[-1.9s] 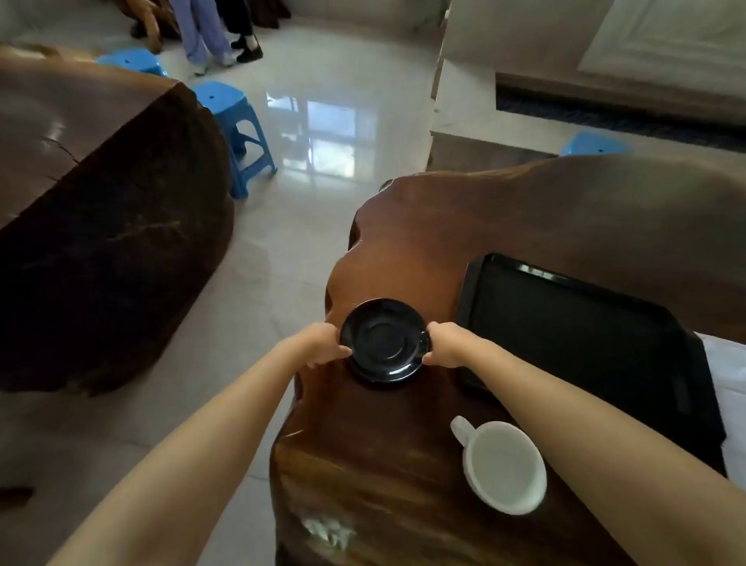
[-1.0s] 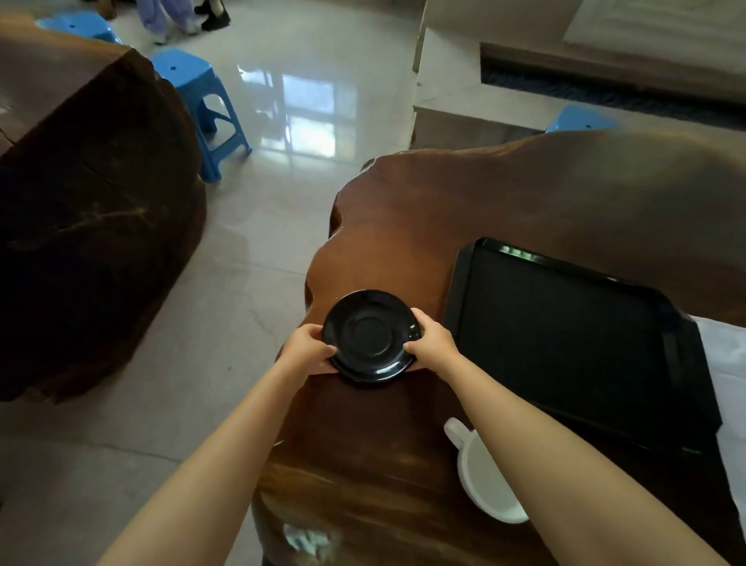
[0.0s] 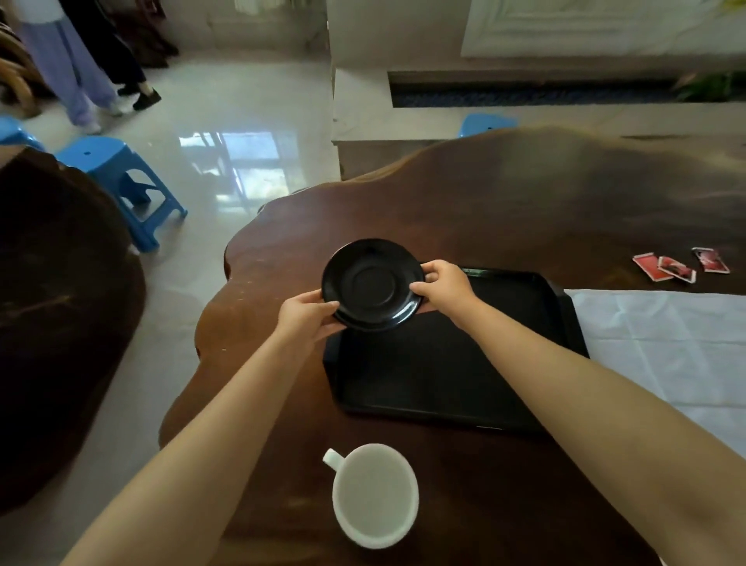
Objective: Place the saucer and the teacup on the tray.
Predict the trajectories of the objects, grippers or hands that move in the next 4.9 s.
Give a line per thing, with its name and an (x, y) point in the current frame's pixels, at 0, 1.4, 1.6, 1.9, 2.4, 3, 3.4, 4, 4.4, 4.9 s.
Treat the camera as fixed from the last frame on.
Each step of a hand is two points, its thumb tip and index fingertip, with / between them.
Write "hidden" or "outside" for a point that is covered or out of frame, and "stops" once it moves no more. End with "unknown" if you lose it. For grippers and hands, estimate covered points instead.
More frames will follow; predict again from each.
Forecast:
black saucer: (373, 285) (400, 303) stops
white teacup: (374, 495) (374, 495) (374, 495) (374, 495) (374, 495) (384, 465) (413, 353) (409, 284) stops
left hand: (339, 307)/(333, 293) (362, 318)/(359, 304) (338, 385)/(347, 357) (305, 498)/(328, 438) (317, 503)/(335, 432) (335, 446)/(345, 428) (366, 346)/(371, 335) (367, 286)/(376, 280) (366, 286)/(371, 277) (385, 320)/(367, 288)
right hand: (411, 288)/(415, 273) (446, 323)/(444, 296) (436, 387)/(431, 337) (444, 512)/(426, 427) outside/(421, 475) (378, 518)/(409, 440) (409, 396)/(431, 334) (414, 313)/(424, 272) (409, 310)/(421, 271) (456, 346)/(472, 303)

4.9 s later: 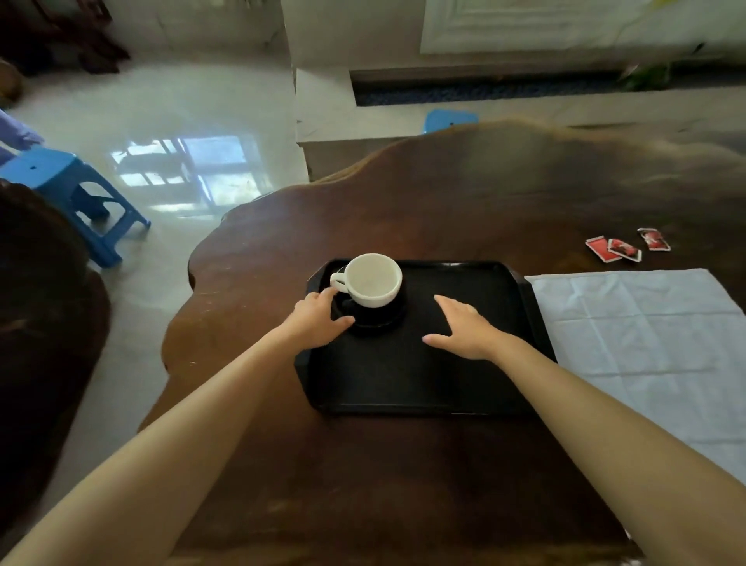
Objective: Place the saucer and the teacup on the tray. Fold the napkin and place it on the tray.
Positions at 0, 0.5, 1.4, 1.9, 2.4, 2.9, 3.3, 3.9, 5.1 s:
white cloth napkin: (647, 356) (647, 356) (647, 356) (647, 356) (630, 367) (634, 374) (631, 371) (606, 328) (569, 332)
left hand: (352, 317)/(333, 287) (487, 467)/(469, 426) (672, 558)/(637, 510) (695, 533)/(665, 489) (721, 532)/(683, 474) (695, 551)/(701, 531) (658, 508)/(645, 496) (587, 297)/(583, 304) (608, 312)/(591, 289)
right hand: (422, 336)/(436, 294) (551, 492)/(548, 429) outside outside outside outside outside outside (612, 306)/(605, 282)

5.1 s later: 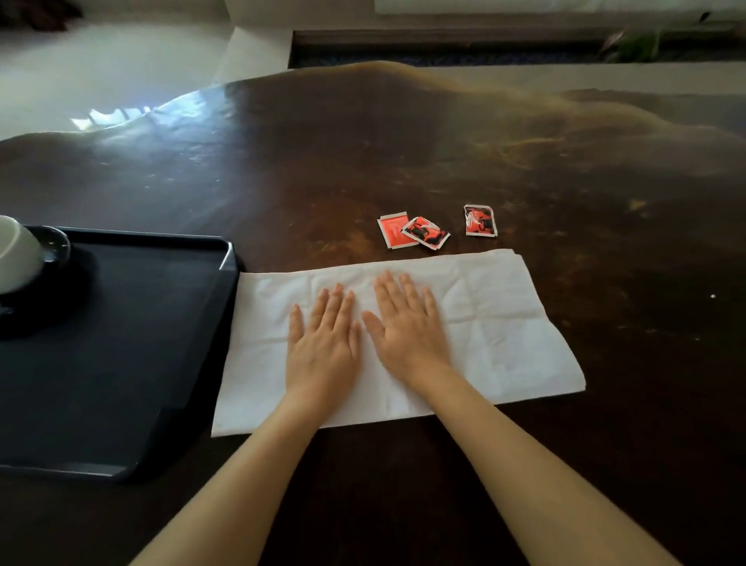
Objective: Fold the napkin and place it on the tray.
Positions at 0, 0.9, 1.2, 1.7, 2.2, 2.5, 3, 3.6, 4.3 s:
white cloth napkin: (394, 341) (422, 462) (422, 491) (426, 492) (427, 503) (428, 503) (428, 479) (418, 399) (416, 403)
left hand: (354, 321)/(345, 285) (323, 413)/(301, 362) (372, 479)/(350, 417) (324, 555)/(315, 470) outside/(282, 564) outside (240, 555)/(258, 543) (248, 362)/(246, 368) (365, 381)/(351, 340)
right hand: (366, 313)/(374, 276) (534, 409)/(547, 361) (427, 480)/(437, 417) (547, 517)/(550, 445) outside/(568, 494) outside/(562, 491) (618, 520)/(610, 506) (583, 351)/(582, 361) (374, 387)/(373, 345)

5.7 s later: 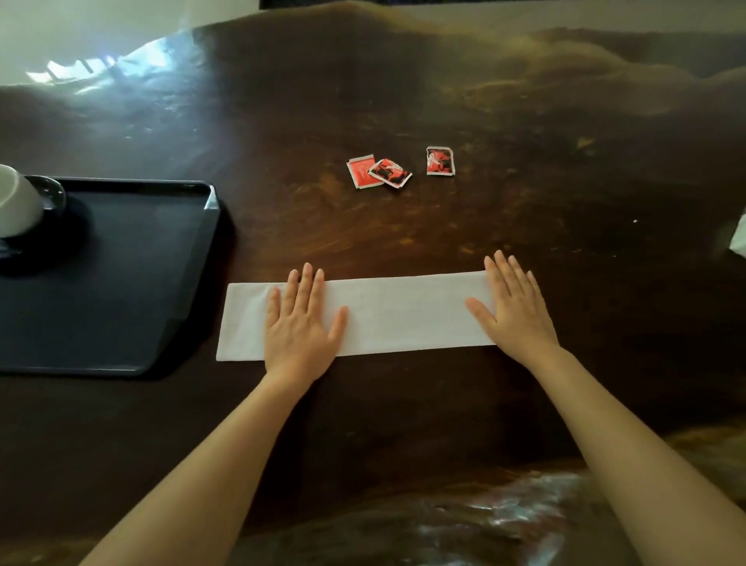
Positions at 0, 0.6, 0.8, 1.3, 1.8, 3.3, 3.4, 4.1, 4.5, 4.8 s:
white cloth napkin: (385, 314) (377, 315) (377, 314) (374, 307) (323, 319) (324, 332) (326, 331) (323, 328) (315, 330) (276, 340)
left hand: (343, 306)/(314, 270) (341, 306)/(313, 269) (341, 306)/(313, 270) (330, 309)/(312, 274) (255, 375)/(242, 333) (284, 329)/(264, 295) (283, 328)/(264, 294) (316, 334)/(301, 292) (314, 331)/(303, 293) (247, 366)/(222, 330)
right hand: (469, 297)/(492, 258) (510, 292)/(515, 292) (488, 268)/(490, 267) (406, 227)/(418, 212) (255, 327)/(266, 310) (351, 304)/(360, 266) (352, 304)/(360, 265) (369, 311)/(372, 316) (338, 324)/(341, 308) (287, 338)/(298, 294)

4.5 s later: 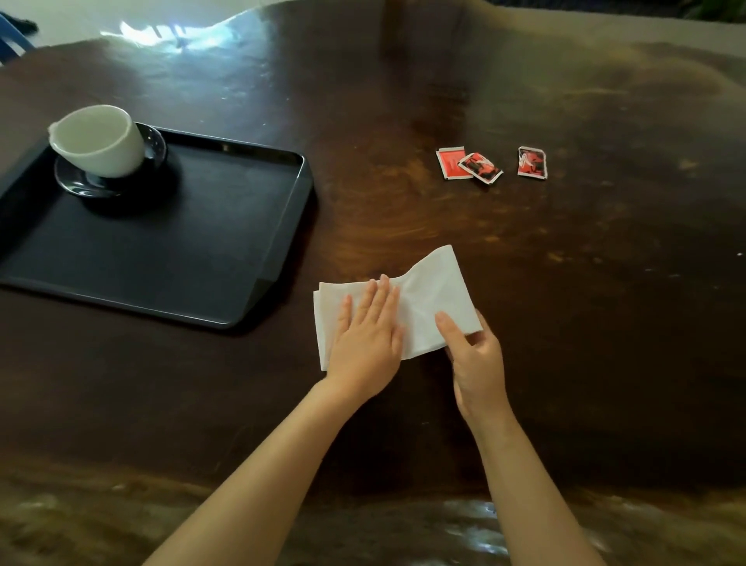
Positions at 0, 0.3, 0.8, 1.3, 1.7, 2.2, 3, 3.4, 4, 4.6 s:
white cloth napkin: (403, 313) (367, 317) (342, 316) (343, 319) (340, 323) (347, 324) (358, 322) (357, 307) (219, 268) (109, 230)
left hand: (400, 315)/(392, 274) (329, 338)/(309, 298) (319, 334)/(304, 295) (315, 330)/(305, 296) (321, 334)/(304, 295) (334, 323)/(329, 281) (345, 296)/(305, 294) (340, 282)/(320, 266) (186, 245)/(197, 224) (74, 185)/(99, 217)
right hand: (433, 311)/(438, 295) (391, 315)/(403, 273) (330, 340)/(332, 298) (336, 325)/(333, 299) (336, 319)/(345, 272) (353, 321)/(356, 277) (373, 326)/(379, 281) (371, 303)/(389, 274) (298, 225)/(294, 240) (189, 199)/(195, 232)

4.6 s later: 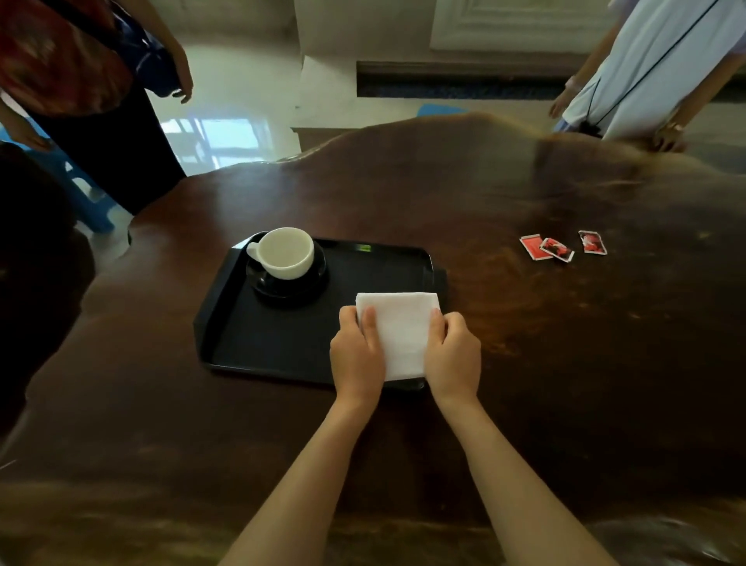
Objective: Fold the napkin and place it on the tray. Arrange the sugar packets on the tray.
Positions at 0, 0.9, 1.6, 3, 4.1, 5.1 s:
white cloth napkin: (399, 334) (372, 279) stops
red sugar packet: (534, 247) (534, 247) (534, 247) (534, 247) (540, 284) (539, 300)
red sugar packet with dark print: (557, 250) (557, 250) (557, 250) (557, 250) (584, 286) (566, 296)
left hand: (367, 305)/(371, 323) (354, 285)/(344, 267) (355, 291)/(344, 269) (542, 273)/(535, 251) (539, 289)/(528, 259) (537, 302)/(543, 299)
right hand: (436, 307)/(432, 328) (390, 282)/(403, 271) (378, 304)/(399, 276) (576, 271)/(584, 252) (593, 294)/(597, 297) (584, 300)/(580, 301)

